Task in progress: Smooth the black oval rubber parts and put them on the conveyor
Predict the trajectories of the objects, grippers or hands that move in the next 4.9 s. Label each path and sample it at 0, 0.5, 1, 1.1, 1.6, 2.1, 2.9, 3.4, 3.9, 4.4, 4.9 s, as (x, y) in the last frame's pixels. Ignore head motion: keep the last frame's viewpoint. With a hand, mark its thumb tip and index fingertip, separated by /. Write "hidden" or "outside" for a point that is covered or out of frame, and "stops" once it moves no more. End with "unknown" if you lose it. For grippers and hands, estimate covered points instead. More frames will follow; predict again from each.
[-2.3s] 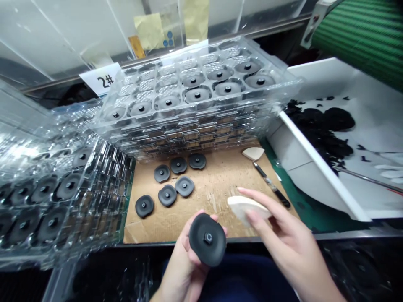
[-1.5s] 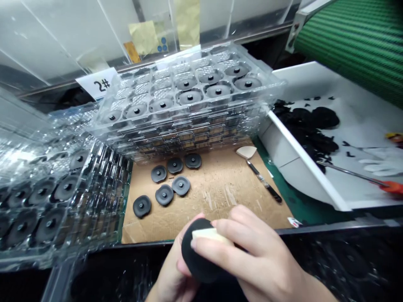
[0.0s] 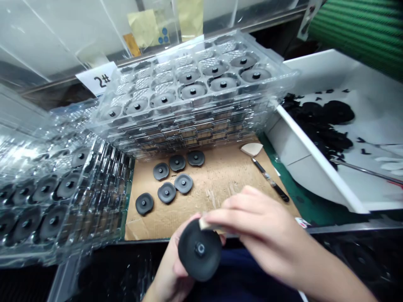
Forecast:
black oval rubber part: (200, 249) (199, 243) (199, 230) (194, 236) (195, 228) (200, 249) (199, 254) (199, 261) (199, 269) (182, 237) (193, 232)
cream wedge-shaped sponge: (210, 223) (239, 212) (206, 230) (218, 230) (225, 219) (192, 230) (223, 224) (213, 239) (170, 245) (216, 212) (169, 231)
left hand: (179, 266)/(196, 214) (186, 264)/(196, 214) (188, 240)/(193, 212) (186, 243)/(192, 212) (183, 235)/(188, 207) (195, 239)/(198, 216) (172, 262)/(197, 223) unknown
right hand: (225, 228)/(203, 231) (237, 221)/(224, 207) (233, 238)/(206, 235) (232, 237)/(204, 232) (229, 212)/(221, 207) (206, 244)/(186, 233) (230, 218)/(221, 213) (213, 244)/(194, 249) (203, 253)/(179, 248) (220, 213)/(211, 206) (192, 256)/(173, 241)

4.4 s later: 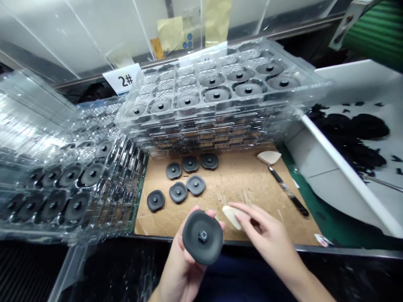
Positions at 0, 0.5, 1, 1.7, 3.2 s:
black oval rubber part: (203, 237) (212, 233) (215, 249) (221, 276) (225, 299)
cream wedge-shaped sponge: (232, 216) (191, 226) hidden hidden (233, 211)
left hand: (195, 250)/(196, 212) (207, 246)/(211, 217) unknown
right hand: (236, 219)/(226, 211) (218, 256)/(198, 238) (236, 236)/(210, 233) (236, 264)/(206, 254) outside

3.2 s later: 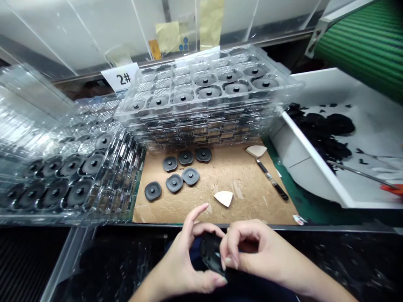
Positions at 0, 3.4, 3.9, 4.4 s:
black oval rubber part: hidden outside (264, 198) (215, 226)
right hand: (223, 263)/(235, 269) outside (269, 209)/(255, 177) unknown

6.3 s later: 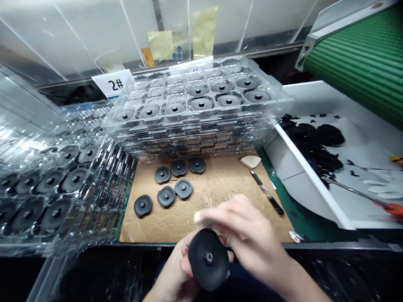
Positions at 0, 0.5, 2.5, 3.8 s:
cream wedge-shaped sponge: (201, 218) (224, 226) (226, 225) hidden
black oval rubber part: (208, 259) (199, 238) (211, 263) (202, 259)
left hand: (183, 267)/(209, 231) (184, 245)/(199, 215) (200, 258)/(220, 233) (192, 274)/(195, 218)
right hand: (220, 230)/(203, 226) (227, 236)/(219, 220) (232, 218)/(222, 214) (210, 236)/(191, 234)

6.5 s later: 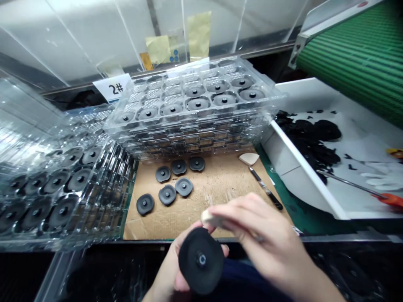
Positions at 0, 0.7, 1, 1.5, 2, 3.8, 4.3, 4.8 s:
cream wedge-shaped sponge: (210, 217) (220, 205) stops
black oval rubber part: (201, 260) (211, 249) (217, 247) (201, 220) hidden (170, 94) stops
black oval rubber part: hidden hidden hidden hidden outside outside (332, 130) (215, 238)
left hand: (185, 279)/(197, 221) (210, 269)/(186, 212) (224, 271)/(194, 215) (192, 214)/(193, 231) unknown
right hand: (227, 224)/(207, 222) (237, 227)/(228, 212) (235, 254)/(221, 231) (241, 220)/(231, 228) (244, 209)/(243, 223) outside unknown

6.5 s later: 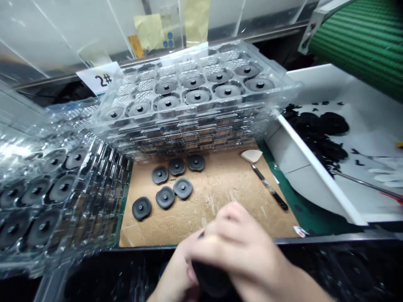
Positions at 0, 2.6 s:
right hand: (214, 248)/(194, 246) (231, 218)/(214, 207)

